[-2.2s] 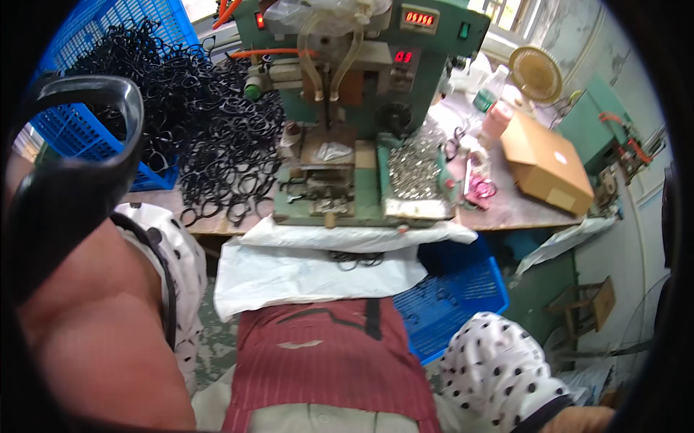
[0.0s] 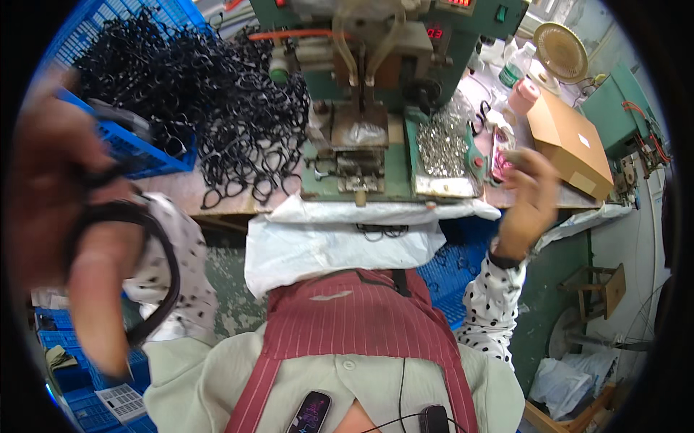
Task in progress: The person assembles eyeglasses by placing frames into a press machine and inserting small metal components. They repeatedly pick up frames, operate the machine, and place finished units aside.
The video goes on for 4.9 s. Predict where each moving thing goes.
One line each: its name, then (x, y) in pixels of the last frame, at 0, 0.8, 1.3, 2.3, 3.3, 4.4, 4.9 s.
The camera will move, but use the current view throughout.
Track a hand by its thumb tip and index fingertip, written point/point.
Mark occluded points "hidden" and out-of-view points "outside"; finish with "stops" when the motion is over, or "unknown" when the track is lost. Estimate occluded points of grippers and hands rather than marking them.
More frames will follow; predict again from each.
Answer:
black eyeglass frame: (125, 211) (386, 184) (391, 186) (388, 189) hidden hidden hidden
black eyeglass frame: hidden hidden hidden (241, 103) (391, 196) (400, 191) (400, 191)
left hand: (42, 275)/(117, 92) (391, 206)/(402, 180) (396, 203)/(405, 179) (250, 95)/(253, 97) (386, 199)/(401, 181) (252, 145)/(246, 137) (251, 124)/(245, 124)
right hand: (513, 181)/(523, 153) (460, 152)/(463, 148) (465, 157)/(467, 150) (415, 137)/(415, 123) (432, 135)/(449, 115) (473, 158)/(474, 155) (457, 145)/(455, 140)

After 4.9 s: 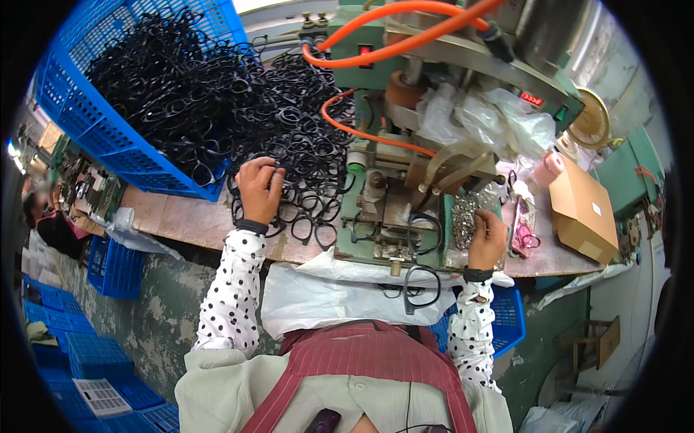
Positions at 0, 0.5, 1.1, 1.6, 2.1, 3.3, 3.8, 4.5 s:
black eyeglass frame: (271, 169) (345, 200) (361, 165) (362, 163) (418, 262) (421, 262) (421, 262) hidden
black eyeglass frame: hidden hidden hidden hidden hidden hidden (279, 174) (405, 268)
left hand: (283, 175)/(278, 173) (344, 205)/(339, 194) (357, 162)/(356, 148) (359, 163)/(356, 151) (413, 248)/(420, 245) (289, 201)/(286, 192) (288, 173)/(289, 173) (403, 269)/(424, 260)
right hand: (481, 218)/(480, 213) (444, 219)/(448, 211) (417, 216)/(433, 203) (415, 207)/(441, 187) (476, 207)/(490, 196) (488, 225)/(490, 221) (458, 218)/(460, 209) (424, 208)/(445, 192)

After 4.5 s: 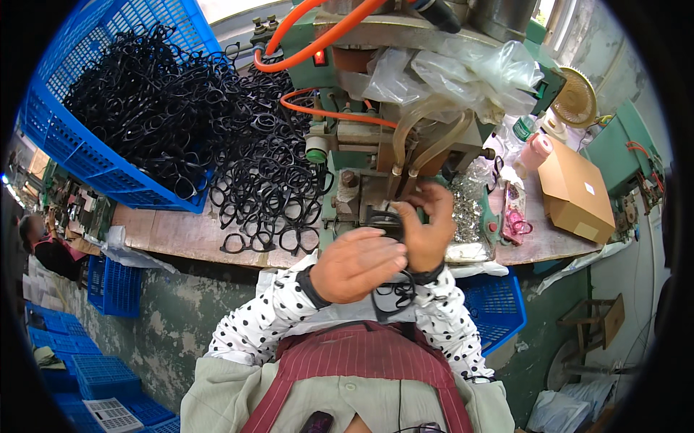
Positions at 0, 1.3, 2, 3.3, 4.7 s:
black eyeglass frame: (390, 265) (409, 258) (409, 258) hidden hidden
black eyeglass frame: hidden hidden (256, 199) (397, 260) (407, 259)
left hand: (384, 268)/(403, 258) (253, 201)/(259, 211) (260, 200)/(260, 194) (386, 264)/(406, 250) (276, 152)/(272, 162)
right hand: (403, 203)/(423, 185) (483, 218)/(482, 210) (454, 205)/(454, 198) (419, 196)/(444, 176) (477, 221)/(478, 214)

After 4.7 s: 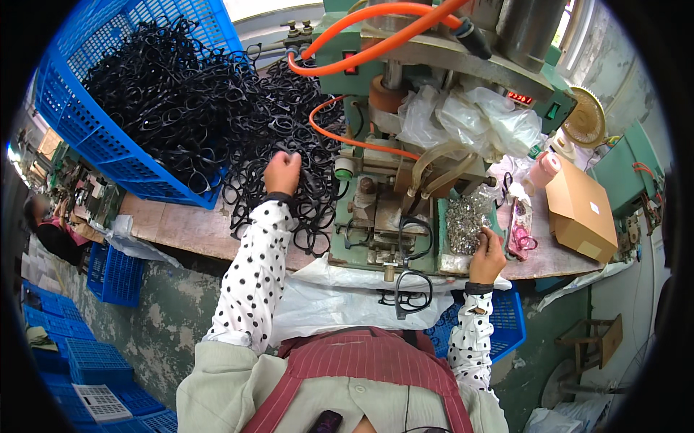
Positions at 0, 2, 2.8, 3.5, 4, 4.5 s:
black eyeglass frame: (286, 154) (415, 268) (413, 267) (413, 267) hidden hidden
black eyeglass frame: hidden hidden (300, 199) (339, 221) (416, 271) (416, 269)
left hand: (294, 154)/(288, 164) (406, 280)/(427, 265) (312, 198)/(306, 198) (340, 219)/(340, 207) (409, 276)/(428, 264) (407, 274)/(428, 265)
right hand: (485, 235)/(486, 228) (477, 233)/(481, 229) (474, 229)/(476, 223) (416, 220)/(438, 199) (464, 212)/(481, 198) (477, 236)/(482, 236)

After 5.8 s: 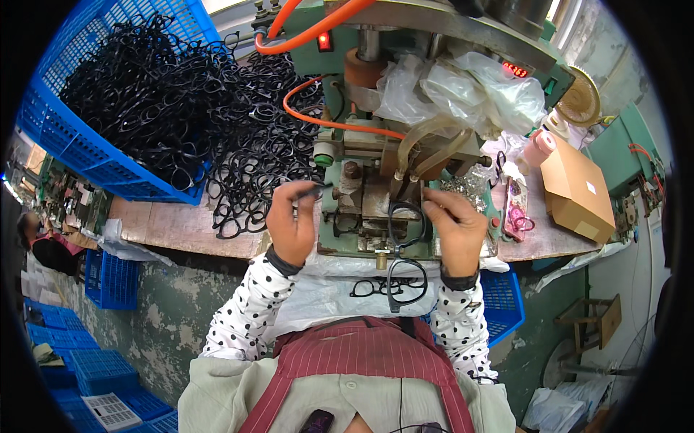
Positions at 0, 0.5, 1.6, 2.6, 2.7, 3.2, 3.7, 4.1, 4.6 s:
black eyeglass frame: (310, 195) (397, 262) (406, 256) (406, 256) (406, 256) hidden hidden hidden hidden
black eyeglass frame: hidden hidden hidden (281, 175) (280, 171) (408, 257) stops
left hand: (308, 194)/(306, 187) (392, 265)/(410, 254) (224, 188)/(220, 197) (271, 158)/(279, 161) (283, 166)/(287, 167) (402, 266)/(423, 253) (383, 259)/(400, 245) (236, 211)/(240, 204) (294, 190)/(291, 177)
right hand: (428, 206)/(429, 192) (411, 194)/(437, 167) (483, 215)/(484, 212) (408, 204)/(428, 183) (402, 200)/(427, 175) (470, 204)/(482, 194) (472, 212)/(475, 207) (478, 210)/(480, 204) (450, 201)/(452, 190)

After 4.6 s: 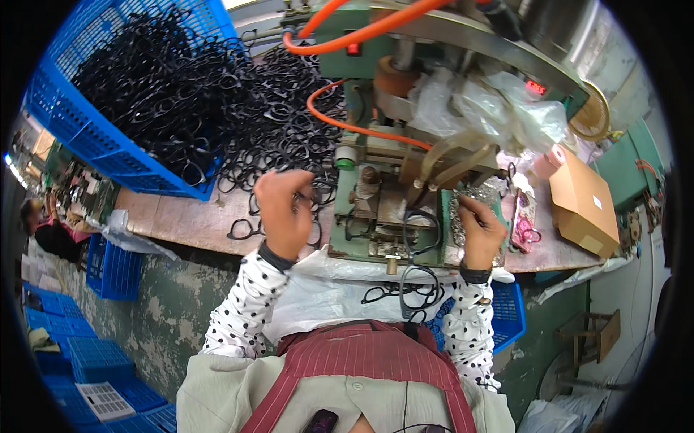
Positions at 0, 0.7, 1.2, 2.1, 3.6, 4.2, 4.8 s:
black eyeglass frame: (299, 197) (406, 282) (414, 266) (425, 262) hidden hidden hidden
black eyeglass frame: hidden hidden hidden (268, 211) (417, 261) stops
left hand: (307, 192)/(306, 179) (412, 285)/(434, 277) (408, 275)/(437, 267) (268, 202)/(264, 204) (414, 276)/(434, 258) (337, 239)/(334, 230) (266, 190)/(263, 183)
right hand: (460, 209)/(463, 198) (414, 201)/(445, 175) (477, 234)/(486, 226) (489, 225)/(491, 218) (475, 223)/(483, 212) (481, 222)/(484, 221) (474, 218)/(476, 212)

